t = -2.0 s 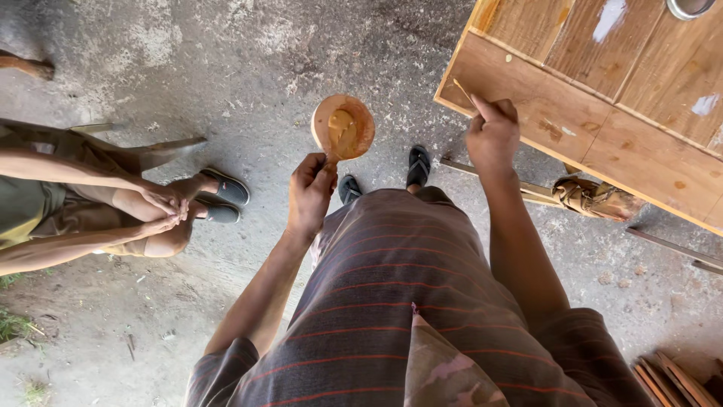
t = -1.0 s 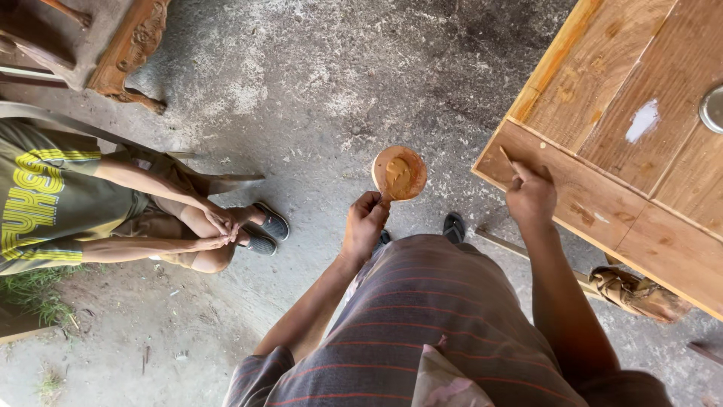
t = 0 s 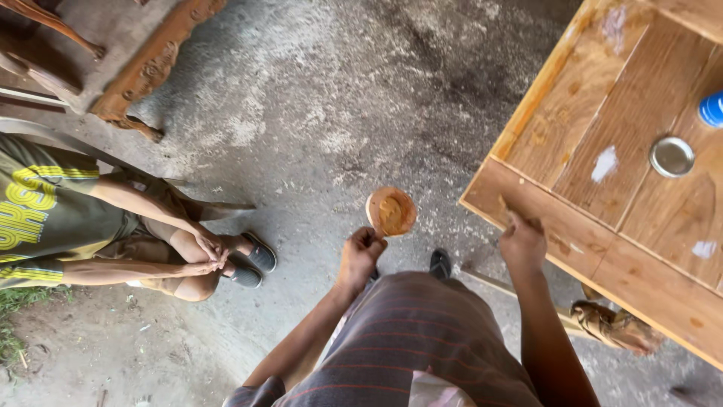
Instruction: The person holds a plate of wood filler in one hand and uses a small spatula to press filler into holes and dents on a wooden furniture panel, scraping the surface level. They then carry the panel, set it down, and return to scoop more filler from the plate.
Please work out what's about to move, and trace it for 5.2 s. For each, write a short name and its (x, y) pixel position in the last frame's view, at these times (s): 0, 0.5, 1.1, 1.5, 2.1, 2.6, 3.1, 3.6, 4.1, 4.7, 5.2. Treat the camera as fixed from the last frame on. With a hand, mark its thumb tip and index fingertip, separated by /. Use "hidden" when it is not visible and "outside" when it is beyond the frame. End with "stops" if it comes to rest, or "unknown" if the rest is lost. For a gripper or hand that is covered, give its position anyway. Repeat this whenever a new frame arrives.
round plate of wood filler with handle: (391, 211) (413, 247) (435, 278) (416, 300) (464, 226) (464, 216) (481, 222) (484, 224) (486, 222) (481, 218) (482, 216)
small spatula with dark handle: (506, 209) (482, 275) (470, 275) (466, 309) (475, 235) (513, 245) (543, 232) (542, 228) (554, 237) (528, 221) (551, 229)
left hand: (383, 241)/(381, 244) (404, 268)/(402, 272) (433, 295)/(424, 294) (419, 329)/(413, 330) (452, 247)/(450, 244) (450, 235)/(452, 234) (465, 237)/(466, 238) (468, 238)/(470, 239) (471, 235)/(471, 237) (464, 232)/(466, 234) (466, 230)/(469, 231)
right hand: (511, 221)/(507, 207) (491, 290)/(488, 277) (473, 281)/(473, 271) (466, 321)/(467, 313) (487, 248)/(480, 239) (517, 250)/(516, 245) (549, 247)/(543, 236) (547, 246)/(541, 236) (556, 249)/(553, 242) (524, 232)/(529, 228) (539, 237)/(548, 230)

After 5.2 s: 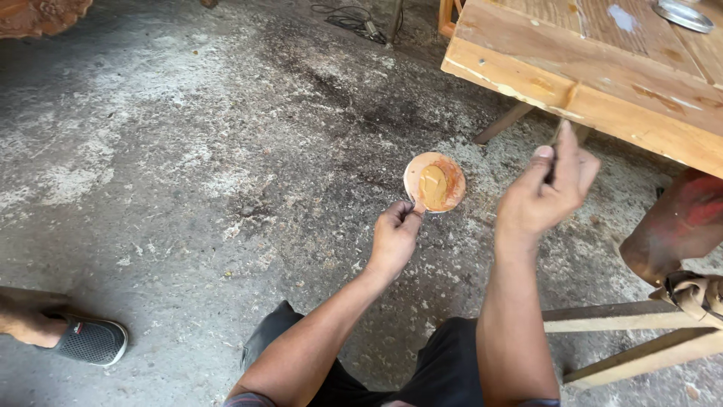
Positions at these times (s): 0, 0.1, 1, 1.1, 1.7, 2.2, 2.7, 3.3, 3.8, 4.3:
round plate of wood filler with handle: (435, 182) (435, 183) (432, 180) (429, 178) (427, 176) (419, 172) (422, 172) (422, 174) (423, 175) (428, 176)
small spatula with dark handle: (563, 122) (515, 121) (540, 110) (523, 110) (498, 110) (467, 98) (479, 98) (495, 113) (515, 121) (535, 123)
left hand: (418, 213)/(421, 216) (417, 213)/(421, 216) (414, 212)/(418, 215) (412, 210)/(416, 213) (410, 208)/(414, 211) (403, 204)/(408, 207) (406, 203)/(409, 207) (405, 201)/(409, 207) (405, 205)/(409, 212) (409, 205)/(412, 212)
right hand: (544, 155)/(560, 123) (515, 153)/(525, 126) (549, 131)/(549, 110) (523, 138)/(530, 117) (489, 139)/(503, 111) (467, 131)/(474, 102) (473, 129)/(483, 100) (502, 156)/(507, 127) (509, 156)/(522, 132) (528, 156)/(539, 127)

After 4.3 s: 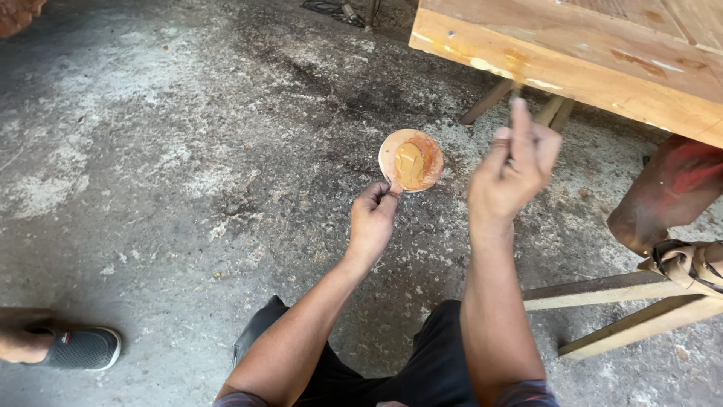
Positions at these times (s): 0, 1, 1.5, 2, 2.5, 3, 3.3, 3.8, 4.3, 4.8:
round plate of wood filler with handle: (411, 161) (407, 162) (402, 159) (397, 154) (398, 169) (448, 187) (476, 182) (502, 175) (508, 168) (517, 167)
small spatula with dark handle: (515, 97) (488, 82) (463, 73) (422, 80) (450, 156) (553, 175) (561, 183) outside outside outside
left hand: (393, 192)/(397, 199) (390, 192)/(394, 199) (388, 190)/(392, 199) (387, 186)/(390, 193) (389, 206)/(387, 209) (432, 224)/(426, 222) (458, 221)/(454, 224) (476, 208)/(479, 209) (481, 200)/(484, 200) (491, 200)/(491, 202)
right hand: (510, 132)/(519, 101) (476, 117)/(488, 85) (462, 114)/(469, 76) (425, 116)/(428, 88) (454, 178)/(459, 158) (546, 207)/(558, 179) (552, 214)/(568, 191) (706, 171)/outside outside outside

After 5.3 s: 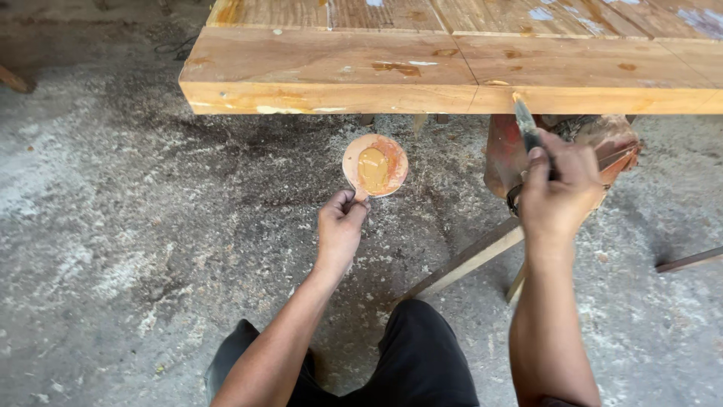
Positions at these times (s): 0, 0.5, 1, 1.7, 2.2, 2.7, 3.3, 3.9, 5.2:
round plate of wood filler with handle: (375, 165) (375, 170) (383, 173) (385, 170) (391, 169) (387, 167) (366, 163) (357, 165) (352, 163)
small spatula with dark handle: (526, 125) (529, 112) (481, 124) (511, 123) (565, 88) (531, 94) (438, 130) (431, 134) (414, 131)
left hand: (365, 204)/(367, 202) (362, 208)/(366, 206) (369, 210)/(373, 209) (373, 207)/(376, 206) (380, 205)/(381, 205) (377, 202)/(378, 203) (360, 199)/(360, 201) (348, 203)/(350, 202) (346, 201)/(347, 203)
right hand: (543, 149)/(544, 130) (532, 141)/(539, 119) (488, 154)/(495, 132) (493, 149)/(493, 128) (598, 111)/(584, 88) (556, 116)/(559, 97) (456, 156)/(452, 134) (424, 159)/(432, 142) (415, 164)/(421, 143)

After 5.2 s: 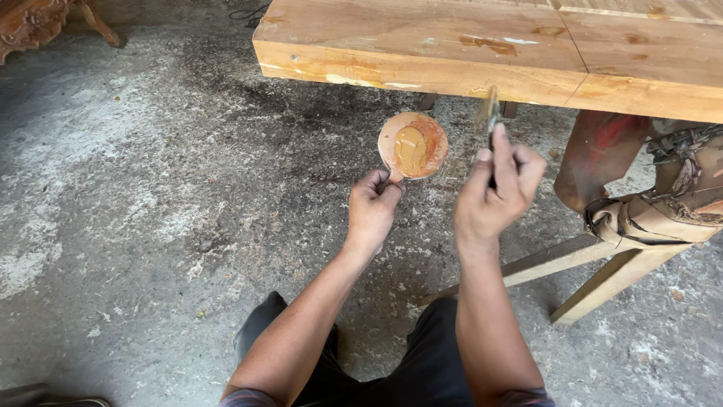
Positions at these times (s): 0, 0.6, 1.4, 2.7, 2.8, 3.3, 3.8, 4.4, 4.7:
round plate of wood filler with handle: (412, 146) (410, 144) (414, 141) (414, 145) (413, 143) (415, 144) (420, 152) (442, 178) (466, 198)
small spatula with dark handle: (493, 118) (478, 115) (482, 109) (443, 120) (505, 115) (579, 81) (455, 133) outside outside
left hand: (400, 185)/(401, 187) (396, 184)/(398, 184) (399, 181)/(403, 180) (402, 185)/(402, 186) (401, 183)/(401, 185) (402, 183)/(404, 181) (403, 189)/(408, 188) (418, 209)/(423, 208) (437, 231)/(441, 229)
right hand: (486, 155)/(499, 131) (468, 149)/(478, 124) (474, 144)/(483, 123) (452, 154)/(451, 124) (501, 151)/(506, 120) (567, 111)/(587, 86) (484, 168)/(487, 136) outside outside

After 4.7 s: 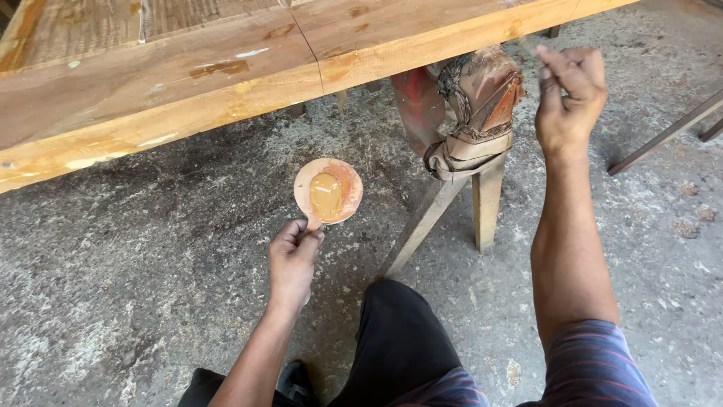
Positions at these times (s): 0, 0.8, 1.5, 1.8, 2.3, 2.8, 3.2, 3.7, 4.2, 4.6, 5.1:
round plate of wood filler with handle: (328, 191) (330, 191) (332, 193) (338, 194) (336, 197) (330, 196) (326, 196) (351, 183) (311, 266) outside outside
small spatula with dark handle: (532, 49) (556, 27) (587, 36) (579, 36) (526, 51) (488, 30) (486, 35) (372, 152) (272, 260) outside (315, 28)
left hand: (318, 233)/(320, 230) (320, 230)/(323, 228) (321, 231)/(324, 229) (328, 230)/(330, 230) (325, 234)/(328, 232) (321, 235)/(323, 234) (319, 235)/(321, 233) (348, 216)/(349, 212) (302, 305)/(301, 304) outside outside
right hand: (539, 70)/(533, 53) (551, 59)/(543, 44) (587, 47)/(601, 17) (589, 45)/(598, 17) (546, 59)/(546, 42) (526, 41)/(507, 31) (522, 38)/(500, 37) (405, 150)/(394, 159) (312, 250)/(283, 234) (325, 11)/outside (352, 21)/(330, 10)

